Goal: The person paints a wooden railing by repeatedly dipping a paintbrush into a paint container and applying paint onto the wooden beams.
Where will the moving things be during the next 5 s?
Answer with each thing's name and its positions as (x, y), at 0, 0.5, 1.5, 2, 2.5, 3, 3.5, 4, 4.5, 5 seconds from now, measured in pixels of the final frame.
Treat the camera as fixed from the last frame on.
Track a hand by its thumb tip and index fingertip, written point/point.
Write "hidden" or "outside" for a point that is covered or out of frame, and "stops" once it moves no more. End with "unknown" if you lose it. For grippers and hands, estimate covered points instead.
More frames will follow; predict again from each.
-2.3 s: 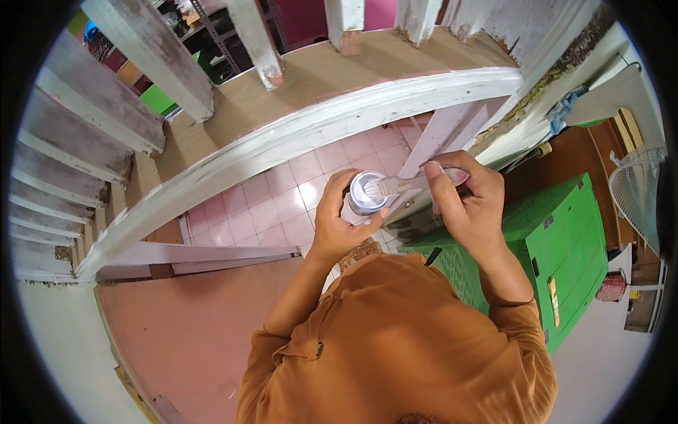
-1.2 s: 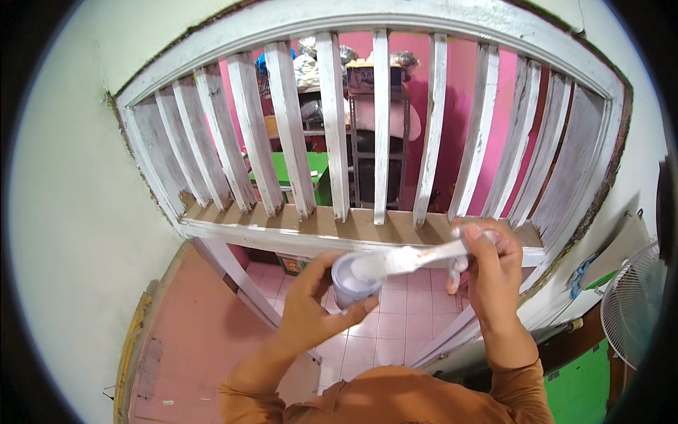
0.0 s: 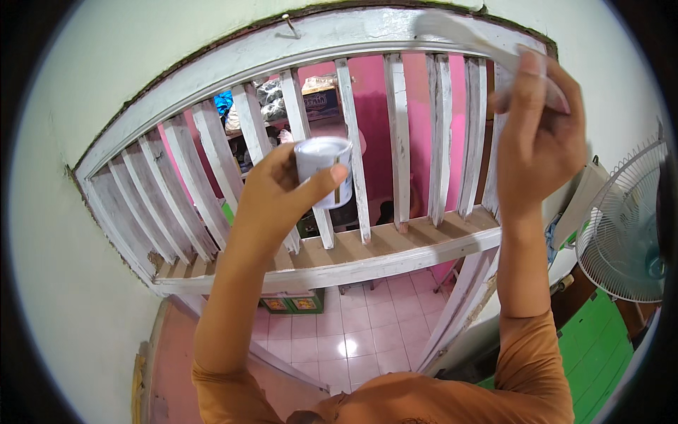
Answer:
small can of white paint: (324, 171) (293, 226) (298, 239) (310, 237) (306, 238) (309, 240) (295, 253) (254, 265) (246, 269) (238, 266)
white paintbrush: (493, 55) (546, 76) (422, 69) (555, 77) (564, 79) (561, 75) (360, 53) (253, 50) (262, 184) (248, 206)
left hand: (346, 167)/(325, 151) (304, 231)/(288, 202) (308, 248)/(293, 217) (317, 248)/(301, 214) (314, 248)/(301, 218) (316, 253)/(304, 220) (307, 264)/(291, 235) (268, 275)/(249, 246) (260, 280)/(237, 249) (252, 276)/(233, 245)
right hand: (524, 64)/(522, 49) (554, 82)/(555, 72) (434, 77)/(438, 55) (553, 82)/(557, 77) (566, 90)/(571, 82) (561, 82)/(565, 76) (355, 73)/(352, 43) (265, 45)/(279, 25) (292, 130)/(290, 142) (249, 157)/(259, 173)

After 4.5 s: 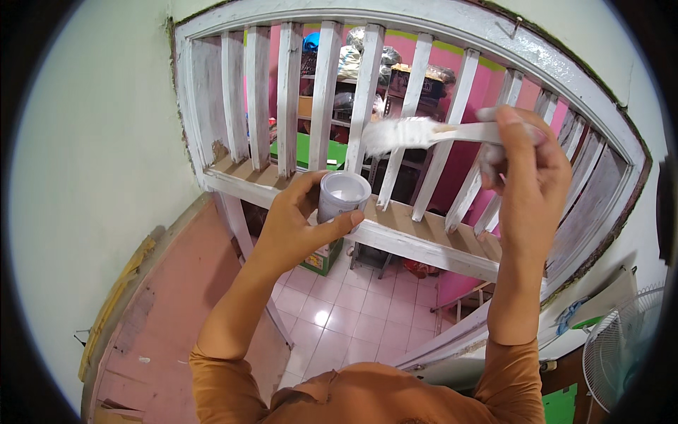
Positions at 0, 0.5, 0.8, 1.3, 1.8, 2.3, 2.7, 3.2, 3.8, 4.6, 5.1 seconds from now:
small can of white paint: (343, 200) (340, 194) (345, 158) (386, 75) (378, 112) (360, 149) (340, 172) (269, 203) (219, 238) (208, 273) (217, 282)
white paintbrush: (445, 132) (406, 142) (425, 111) (520, 39) (495, 31) (543, 69) (539, 73) (303, 4) (238, 0) (232, 4) hidden
left hand: (358, 217)/(339, 177) (357, 210)/(339, 172) (366, 165)/(347, 138) (407, 66)/(386, 69) (395, 109)/(381, 102) (378, 153)/(363, 133) (355, 179)/(339, 150) (282, 217)/(272, 182) (233, 248)/(222, 220) (226, 286)/(205, 257) (234, 296)/(212, 267)
right hand: (506, 110)/(488, 115) (440, 102)/(432, 121) (466, 78)/(452, 94) (566, 42)/(554, 43) (519, 34)/(519, 32) (560, 84)/(564, 82) (543, 79)/(552, 70) (288, 7)/(297, 2) outside outside (171, 32)/(179, 25)

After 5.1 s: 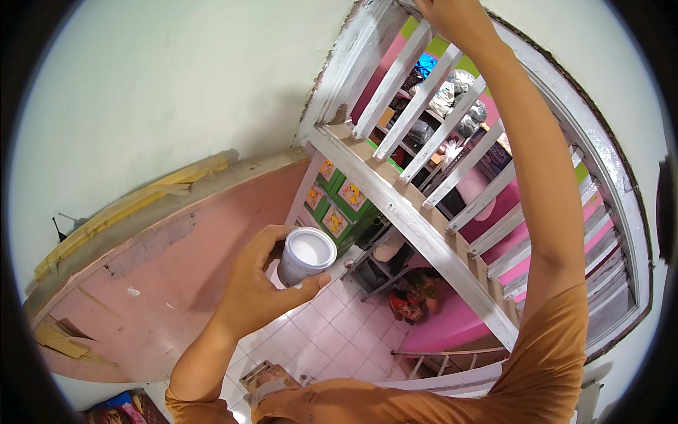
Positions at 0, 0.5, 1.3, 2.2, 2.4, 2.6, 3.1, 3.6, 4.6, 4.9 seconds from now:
small can of white paint: (306, 257) (297, 261) (302, 263) (298, 261) (295, 265) (287, 268) (284, 274) (282, 272) (283, 278) (290, 284)
white paintbrush: hidden hidden (409, 23) (416, 30) (431, 23) (435, 29) (414, 27) (407, 17) (371, 60) (412, 130)
left hand: (324, 282)/(307, 237) (314, 287)/(297, 242) (321, 286)/(302, 244) (318, 286)/(299, 244) (312, 289)/(294, 247) (303, 295)/(286, 251) (303, 296)/(283, 254) (299, 292)/(281, 253) (299, 298)/(279, 258) (305, 304)/(288, 267)
right hand: outside outside (418, 53)/(406, 35) (426, 62)/(415, 44) (432, 50)/(427, 33) (439, 63)/(431, 43) (411, 55)/(407, 36) (401, 33)/(401, 19) (370, 68)/(372, 61) (458, 69)/(457, 72)

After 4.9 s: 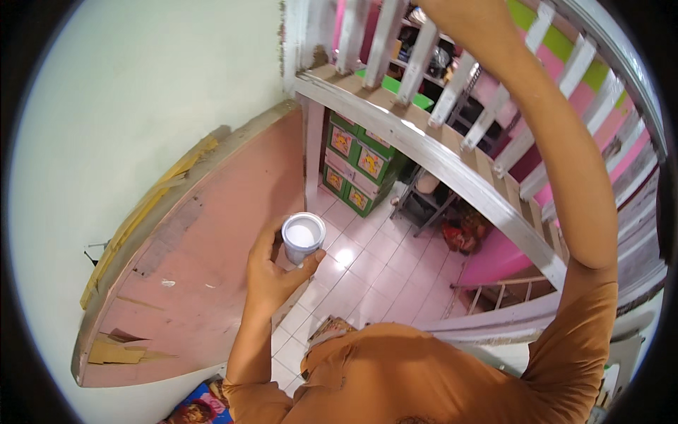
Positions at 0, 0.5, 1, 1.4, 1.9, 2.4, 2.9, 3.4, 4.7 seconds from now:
small can of white paint: (303, 237) (346, 251) (372, 265) (402, 269) (425, 272) (434, 270) (461, 270) (494, 272) (480, 273)
white paintbrush: (376, 46) (488, 210) (445, 271) (466, 280) (468, 282) (473, 279) (492, 290) (517, 301) (525, 302)
left hand: (322, 255)/(298, 220) (358, 268)/(341, 232) (381, 281)/(374, 251) (404, 283)/(405, 251) (424, 288)/(432, 257) (432, 287)/(440, 254) (461, 291)/(466, 253) (491, 294)/(500, 255) (478, 292)/(485, 261)
right hand: outside (508, 229)/(506, 204) (462, 281)/(455, 274) (484, 290)/(479, 280) (481, 284)/(480, 282) (498, 283)/(490, 282) (519, 305)/(515, 299) (536, 328)/(533, 322) (515, 330)/(523, 323)

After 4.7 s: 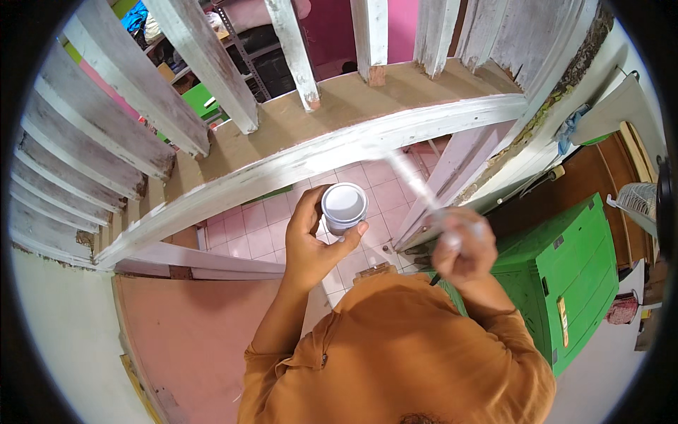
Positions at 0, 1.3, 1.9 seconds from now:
small can of white paint: (343, 208) (352, 215) (356, 215)
white paintbrush: (422, 191) (392, 218) (435, 195)
left hand: (362, 227)/(336, 189) (367, 235)/(350, 198) (370, 232)/(351, 195)
right hand: (442, 231)/(441, 220) (405, 269)/(411, 246) (434, 232)/(453, 213)

